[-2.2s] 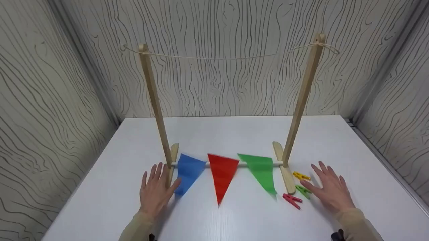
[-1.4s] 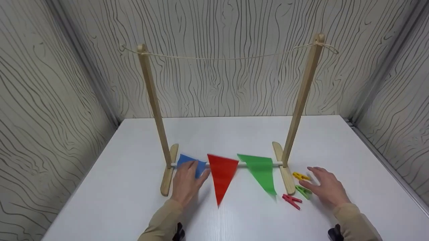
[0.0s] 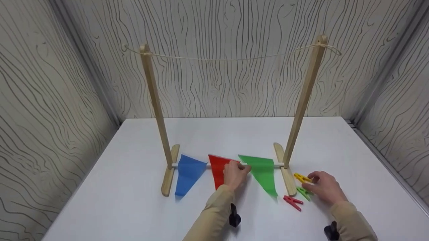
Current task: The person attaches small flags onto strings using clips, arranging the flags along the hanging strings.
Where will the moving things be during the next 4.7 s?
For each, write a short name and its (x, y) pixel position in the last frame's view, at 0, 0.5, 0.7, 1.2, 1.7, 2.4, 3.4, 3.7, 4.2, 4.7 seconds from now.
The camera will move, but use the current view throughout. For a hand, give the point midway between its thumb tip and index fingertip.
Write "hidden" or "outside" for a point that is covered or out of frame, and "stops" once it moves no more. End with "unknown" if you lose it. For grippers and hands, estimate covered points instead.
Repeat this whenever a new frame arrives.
green triangular flag: (263, 171) (263, 171) (263, 171) (262, 170) (260, 171) (259, 167) (257, 166) (253, 162) (249, 155) (251, 149)
yellow clothespin: (302, 178) (302, 178) (302, 178) (302, 178) (302, 178) (300, 170) (298, 167) (299, 163) (299, 154) (302, 144)
left hand: (253, 173) (254, 174) (254, 175) (254, 173) (254, 168) (255, 164) (255, 158) (254, 155) (248, 144) (250, 136)
right hand: (310, 187) (311, 187) (310, 187) (310, 188) (311, 187) (308, 181) (305, 177) (305, 172) (308, 161) (312, 149)

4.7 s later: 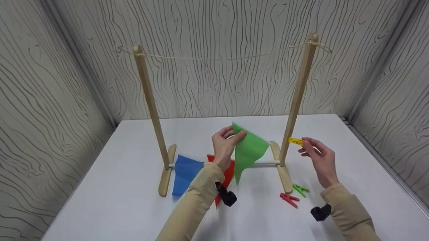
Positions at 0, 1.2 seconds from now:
green triangular flag: (247, 148) (260, 125)
yellow clothespin: (297, 142) (303, 88)
left hand: (246, 135) (250, 108)
right hand: (307, 146) (316, 92)

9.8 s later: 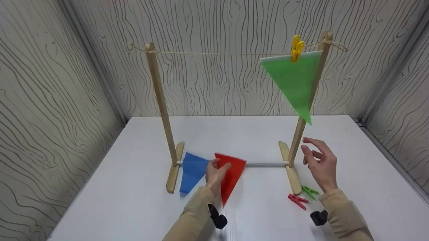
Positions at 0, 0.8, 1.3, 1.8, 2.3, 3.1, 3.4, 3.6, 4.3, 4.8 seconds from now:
red triangular flag: (231, 173) (231, 173) (231, 173) (230, 173) (229, 170) (228, 168) (226, 166) (225, 166) (227, 161) (226, 157)
green clothespin: (310, 191) (310, 191) (310, 191) (310, 191) (310, 191) (311, 190) (310, 188) (309, 186) (306, 177) (300, 171)
left hand: (230, 168) (229, 170) (228, 169) (228, 166) (228, 165) (227, 163) (227, 161) (227, 161) (224, 157) (223, 152)
right hand: (308, 150) (313, 176) (319, 188) (318, 193) (315, 196) (315, 197) (316, 194) (315, 193) (311, 183) (308, 173)

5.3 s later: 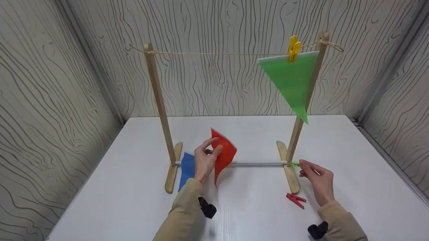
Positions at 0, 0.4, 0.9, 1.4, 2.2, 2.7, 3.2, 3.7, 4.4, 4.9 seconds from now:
red triangular flag: (225, 152) (221, 149) (219, 144) (220, 139) (223, 131) (225, 124) (226, 115) (227, 108) (229, 98) (232, 94)
green clothespin: (296, 165) (295, 164) (296, 156) (299, 147) (295, 129) (289, 116) (284, 99) (277, 83) (267, 65) (262, 56)
left hand: (224, 148) (222, 144) (219, 137) (215, 128) (217, 119) (217, 110) (216, 102) (216, 95) (217, 86) (218, 81)
right hand: (304, 166) (302, 162) (309, 158) (313, 150) (309, 133) (303, 118) (297, 100) (291, 84) (280, 66) (274, 57)

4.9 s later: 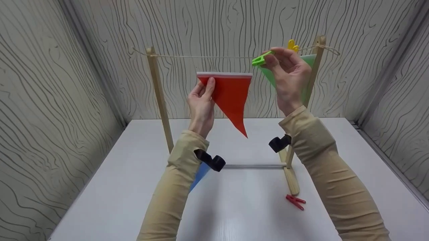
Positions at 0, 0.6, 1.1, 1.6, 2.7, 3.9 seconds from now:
red triangular flag: (232, 96) (233, 91) (234, 87) (235, 86) stops
green clothespin: (261, 60) (249, 53) (241, 53) (237, 56) stops
left hand: (219, 84) (220, 79) (221, 76) (222, 74) stops
right hand: (272, 60) (259, 52) (249, 49) (244, 51) (237, 55) (238, 56)

